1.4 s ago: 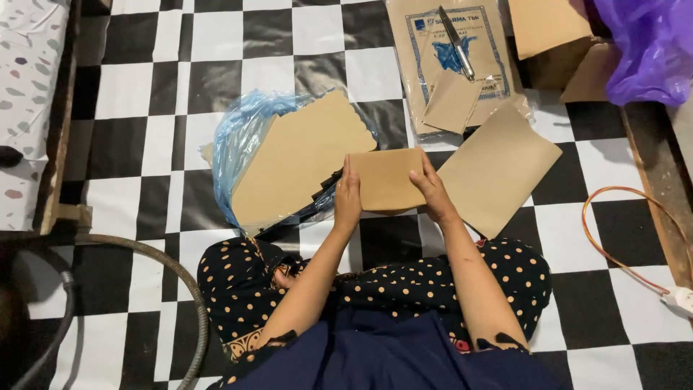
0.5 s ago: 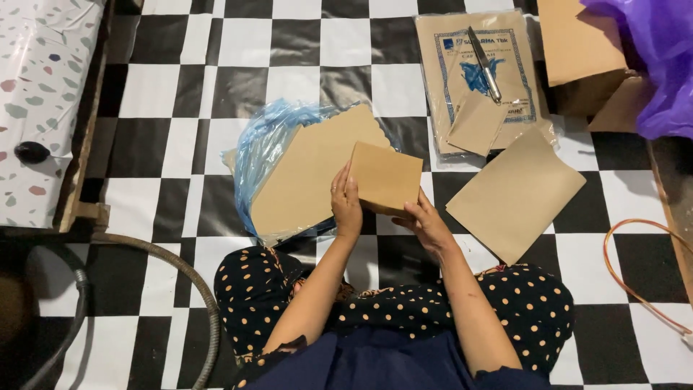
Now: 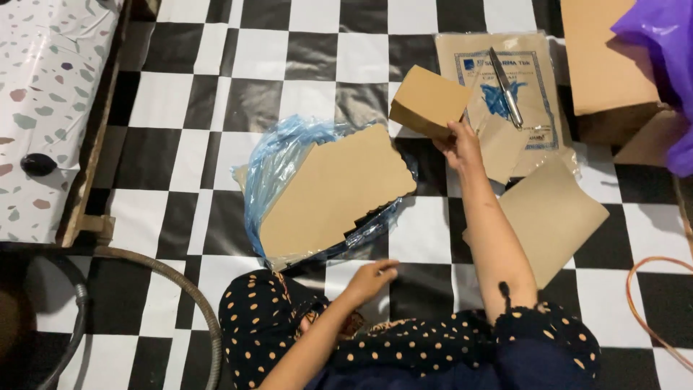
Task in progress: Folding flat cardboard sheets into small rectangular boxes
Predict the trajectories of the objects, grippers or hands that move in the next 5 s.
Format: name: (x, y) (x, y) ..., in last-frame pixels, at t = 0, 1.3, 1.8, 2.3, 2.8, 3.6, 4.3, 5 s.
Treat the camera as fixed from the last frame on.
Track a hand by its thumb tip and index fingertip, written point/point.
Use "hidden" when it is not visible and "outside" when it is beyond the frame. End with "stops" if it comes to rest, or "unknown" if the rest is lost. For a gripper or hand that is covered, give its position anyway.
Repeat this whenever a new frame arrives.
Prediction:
small folded brown cardboard box: (430, 103) (391, 94) stops
scalloped cardboard box blank: (336, 190) (334, 186) (340, 177) (376, 186) (372, 190) (340, 185) (345, 184) (346, 185)
left hand: (396, 272)/(399, 262) (291, 184)/(282, 167) (321, 187)/(306, 169) (341, 225)/(350, 213) (309, 215)/(292, 219) (313, 225)/(307, 225) (305, 214)/(294, 214) (330, 234)/(330, 211)
right hand: (451, 116)/(458, 105) (402, 175)/(410, 170) (404, 169)/(405, 167) (454, 170)/(451, 170) (391, 194)/(397, 186) (340, 259)/(330, 230) (379, 220)/(382, 206) (360, 245)/(349, 220)

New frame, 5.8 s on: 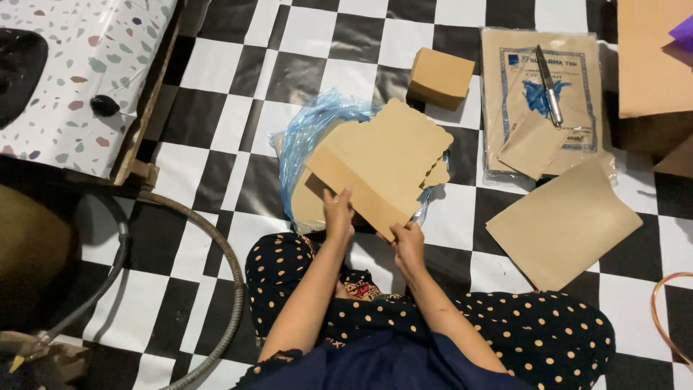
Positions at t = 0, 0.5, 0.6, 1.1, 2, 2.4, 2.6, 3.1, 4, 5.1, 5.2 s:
scalloped cardboard box blank: (381, 168) (398, 173) (397, 173) (340, 186) (384, 166) (380, 167) (382, 165) (396, 161) (403, 150) (416, 157) (413, 161)
left hand: (351, 184)/(323, 189) (360, 197)/(353, 187) (358, 196)/(351, 187) (350, 187)/(351, 182) (363, 201)/(361, 198) (360, 202)/(352, 206) (358, 204)/(352, 206) (359, 187)/(340, 165) (359, 157)/(348, 143) (382, 168)/(382, 143) (382, 169)/(382, 153)
right hand: (387, 220)/(394, 218) (405, 192)/(403, 189) (407, 200)/(410, 194) (378, 222)/(366, 192) (410, 175)/(413, 174) (400, 191)/(407, 188) (415, 185)/(416, 187) (429, 188)/(433, 189) (436, 168)/(455, 164) (443, 176)/(447, 151) (448, 174)/(449, 156)

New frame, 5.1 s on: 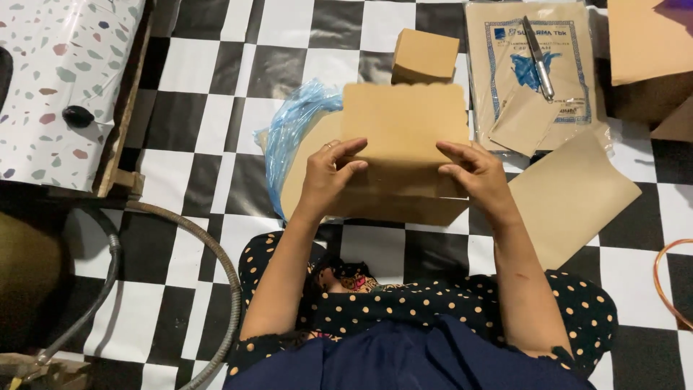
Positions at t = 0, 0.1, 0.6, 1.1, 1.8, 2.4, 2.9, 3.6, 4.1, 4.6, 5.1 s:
scalloped cardboard box blank: (404, 152) (401, 155) (402, 158) (392, 161) (406, 164) (401, 187) (409, 191) (398, 198) (397, 193) (394, 208) (389, 202)
left hand: (369, 166)/(367, 140) (370, 167)/(369, 150) (391, 174)/(385, 178) (355, 173)/(350, 173) (372, 143)/(368, 140) (382, 156)/(371, 148) (391, 161)/(378, 162) (398, 175)/(392, 157) (403, 164)/(387, 149) (390, 164)/(377, 160) (375, 160)/(360, 157)
right hand: (434, 169)/(436, 143) (439, 166)/(439, 147) (411, 170)/(412, 171) (432, 197)/(438, 194) (449, 145)/(449, 124) (422, 170)/(422, 166) (448, 157)/(448, 158) (439, 169)/(448, 140) (415, 166)/(414, 128) (401, 178)/(402, 150) (418, 182)/(425, 165)

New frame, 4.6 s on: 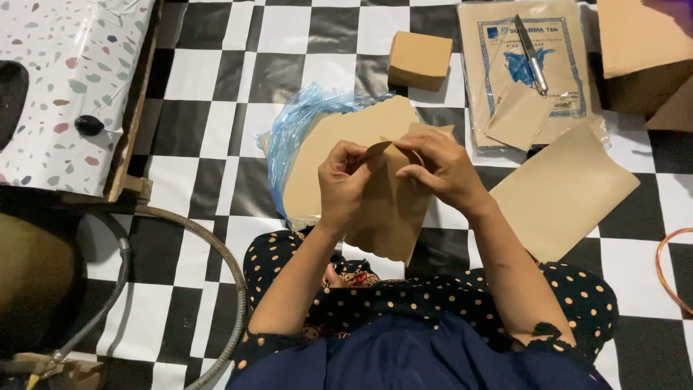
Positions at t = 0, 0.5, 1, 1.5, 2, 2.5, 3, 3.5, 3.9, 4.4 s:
scalloped cardboard box blank: (390, 200) (386, 195) (388, 202) (408, 196) (403, 161) (406, 183) (421, 206) (420, 209) (421, 220) (414, 192)
left hand: (385, 158)/(373, 154) (370, 154)/(356, 152) (379, 159)/(376, 129) (389, 174)/(386, 175) (372, 162)/(363, 147) (373, 158)/(371, 163) (397, 152)/(398, 136) (406, 159)/(409, 144) (403, 183)/(410, 161) (407, 156)/(407, 139)
right hand: (396, 171)/(396, 144) (413, 175)/(419, 159) (412, 178)/(415, 177) (421, 184)/(426, 183) (452, 161)/(457, 149) (469, 152)/(465, 155) (432, 167)/(429, 141) (440, 161)/(439, 142) (430, 179)/(427, 158) (433, 147)/(434, 139)

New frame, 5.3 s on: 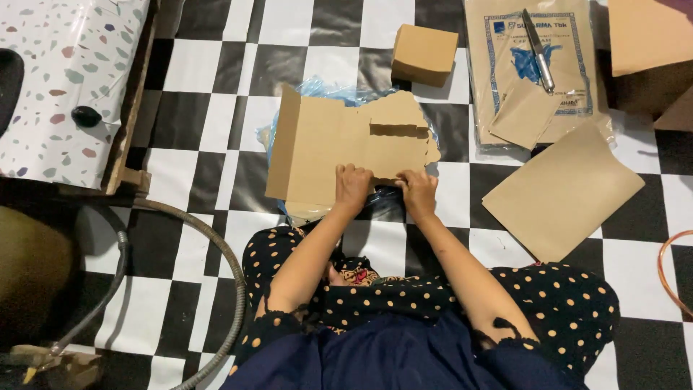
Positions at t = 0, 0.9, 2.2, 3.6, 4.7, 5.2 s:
scalloped cardboard box blank: (341, 146) (343, 151) (331, 129) (337, 141) (341, 142) (348, 146)
left hand: (367, 179)/(368, 181) (390, 185)/(388, 180) (356, 196)/(351, 200) (348, 191)/(343, 173) (354, 185)/(345, 185) (380, 196)/(381, 183)
right hand: (396, 181)/(398, 176) (423, 175)/(414, 183) (387, 180)/(387, 182) (383, 189)/(379, 187) (405, 144)/(401, 140) (387, 166)/(374, 159)

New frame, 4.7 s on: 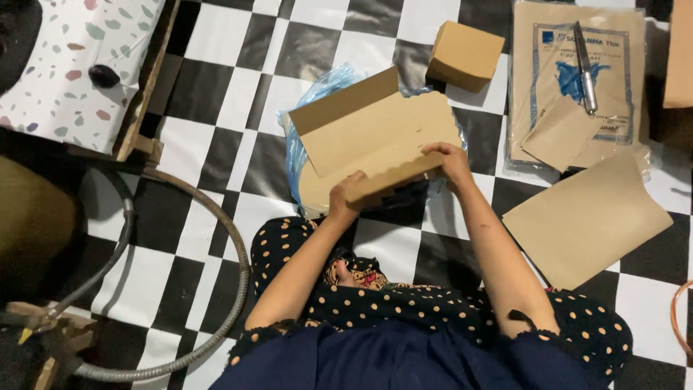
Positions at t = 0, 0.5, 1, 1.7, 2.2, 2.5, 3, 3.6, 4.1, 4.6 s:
scalloped cardboard box blank: (365, 141) (372, 147) (384, 149) (413, 185) (414, 188) (424, 185) (406, 173) (389, 177) (398, 185) (401, 180)
left hand: (374, 188)/(364, 187) (398, 202)/(401, 189) (331, 139)/(328, 130) (408, 174)/(398, 162) (419, 165)/(412, 139) (424, 196)/(401, 165) (347, 169)/(348, 173) (335, 179)/(326, 152) (346, 155)/(330, 150) (342, 157)/(334, 150)
right hand: (430, 152)/(426, 146) (410, 172)/(396, 163) (394, 178)/(385, 165) (416, 167)/(417, 160) (462, 173)/(446, 172) (425, 158)/(436, 151) (369, 187)/(370, 168) (389, 147)/(392, 120) (376, 139)/(377, 138) (370, 179)/(370, 158)

